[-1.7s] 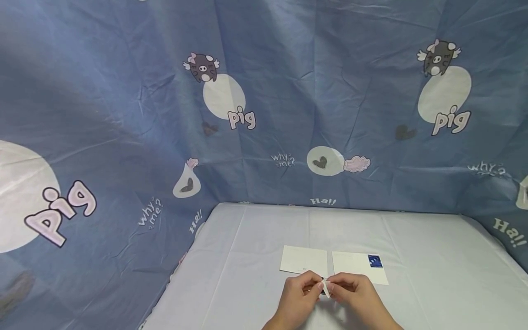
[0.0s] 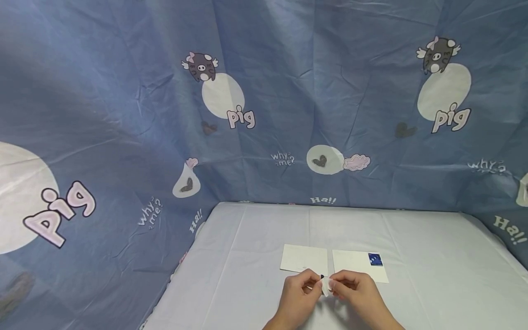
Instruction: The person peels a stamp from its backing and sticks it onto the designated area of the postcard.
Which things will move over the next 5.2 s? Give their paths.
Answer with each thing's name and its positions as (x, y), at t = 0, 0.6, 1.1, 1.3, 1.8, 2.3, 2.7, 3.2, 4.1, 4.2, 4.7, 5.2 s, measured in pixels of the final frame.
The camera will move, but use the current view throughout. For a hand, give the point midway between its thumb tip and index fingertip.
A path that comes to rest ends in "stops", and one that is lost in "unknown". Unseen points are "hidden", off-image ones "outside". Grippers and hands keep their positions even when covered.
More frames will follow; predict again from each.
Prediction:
blue postage stamp: (323, 284) (321, 284) (311, 276) (310, 275) (310, 276) (310, 275) (314, 279) (321, 281) stops
clear stamp backing film: (328, 285) (328, 284) (327, 285) (327, 286) (325, 287) (329, 308) stops
left hand: (317, 284) (315, 282) (305, 279) (303, 279) (303, 281) (304, 278) (310, 277) (314, 275) stops

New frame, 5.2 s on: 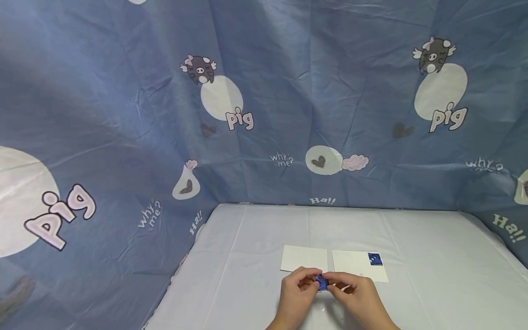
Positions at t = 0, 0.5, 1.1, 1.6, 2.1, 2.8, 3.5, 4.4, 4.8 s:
blue postage stamp: (322, 282) (322, 282) (324, 272) (323, 263) (324, 251) (321, 247) (320, 251) stops
left hand: (315, 278) (315, 278) (313, 268) (303, 258) (292, 248) (286, 252) (288, 257) stops
right hand: (320, 281) (320, 281) (323, 272) (322, 264) (321, 251) (317, 247) (316, 250) stops

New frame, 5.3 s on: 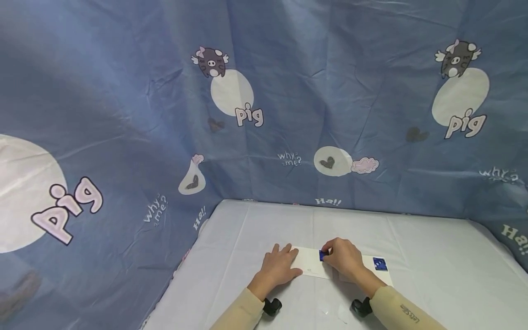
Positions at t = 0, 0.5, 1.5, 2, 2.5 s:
right hand: (317, 256) (316, 250) (315, 267) (318, 272) (316, 271)

